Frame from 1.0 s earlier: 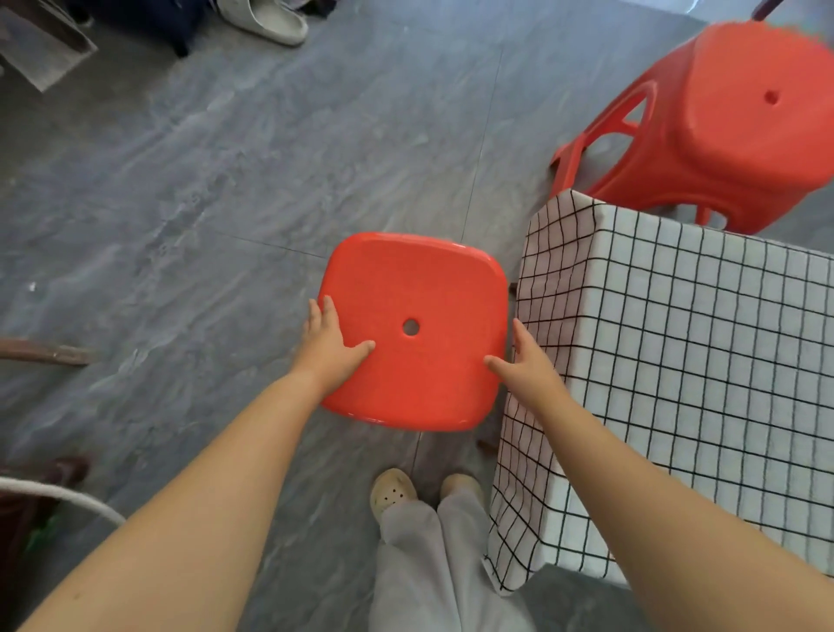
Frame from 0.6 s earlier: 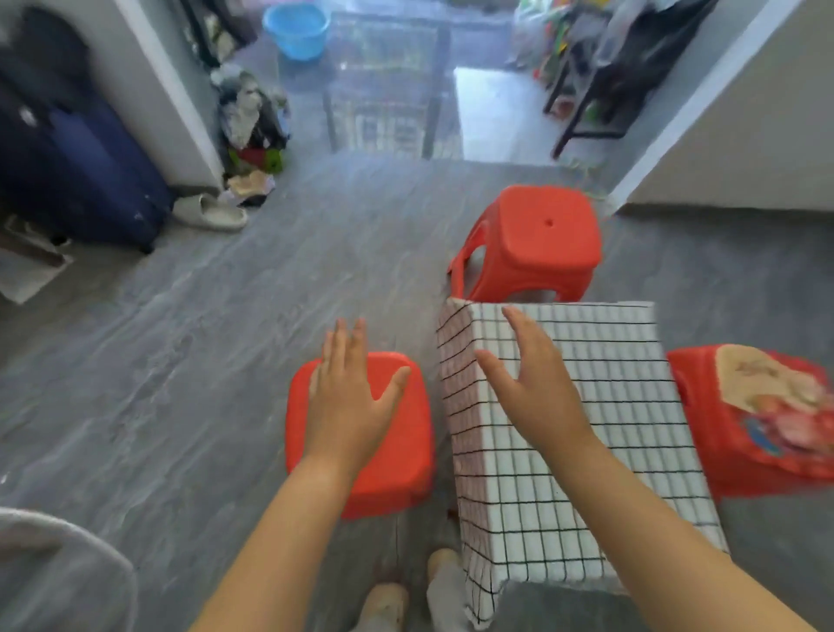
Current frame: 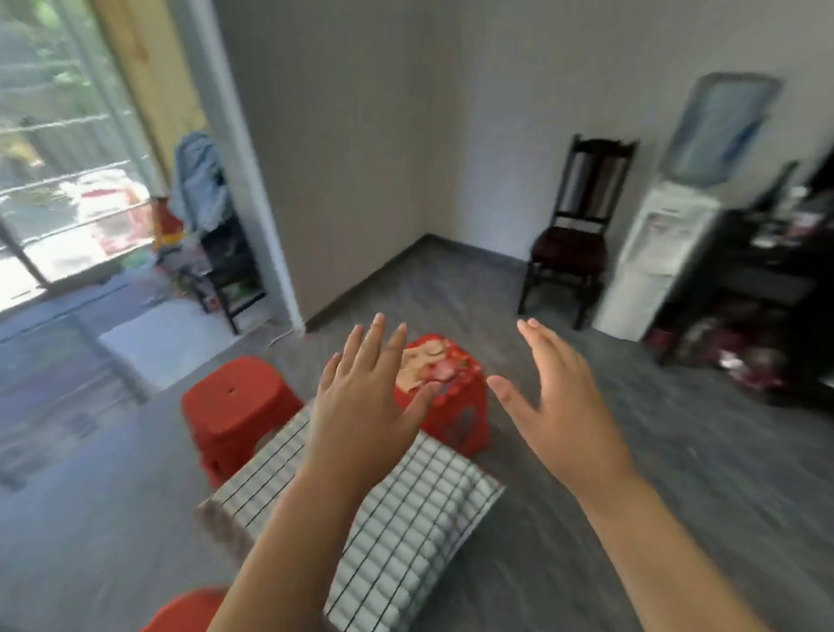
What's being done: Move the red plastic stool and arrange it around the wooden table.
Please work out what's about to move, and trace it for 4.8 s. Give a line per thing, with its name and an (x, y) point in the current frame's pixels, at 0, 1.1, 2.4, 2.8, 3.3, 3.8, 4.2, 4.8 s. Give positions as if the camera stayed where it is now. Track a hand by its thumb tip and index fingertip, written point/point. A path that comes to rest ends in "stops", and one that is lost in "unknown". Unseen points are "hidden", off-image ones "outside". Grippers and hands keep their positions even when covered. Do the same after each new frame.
left hand: (437, 382)/(404, 314) outside outside outside outside outside outside outside
right hand: (491, 376)/(518, 318) outside outside outside outside outside outside outside

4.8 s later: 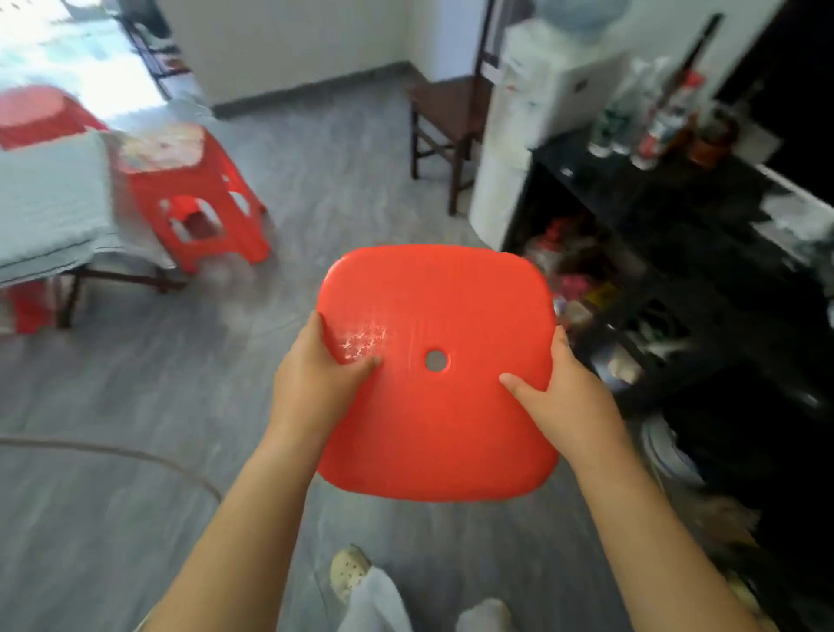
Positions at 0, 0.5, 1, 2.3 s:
red plastic stool: (437, 369) (74, 358) outside (79, 338)
left hand: (380, 356)/(344, 319) outside outside outside
right hand: (503, 372)/(557, 317) (15, 323)/(67, 256) outside (32, 296)/(64, 276)

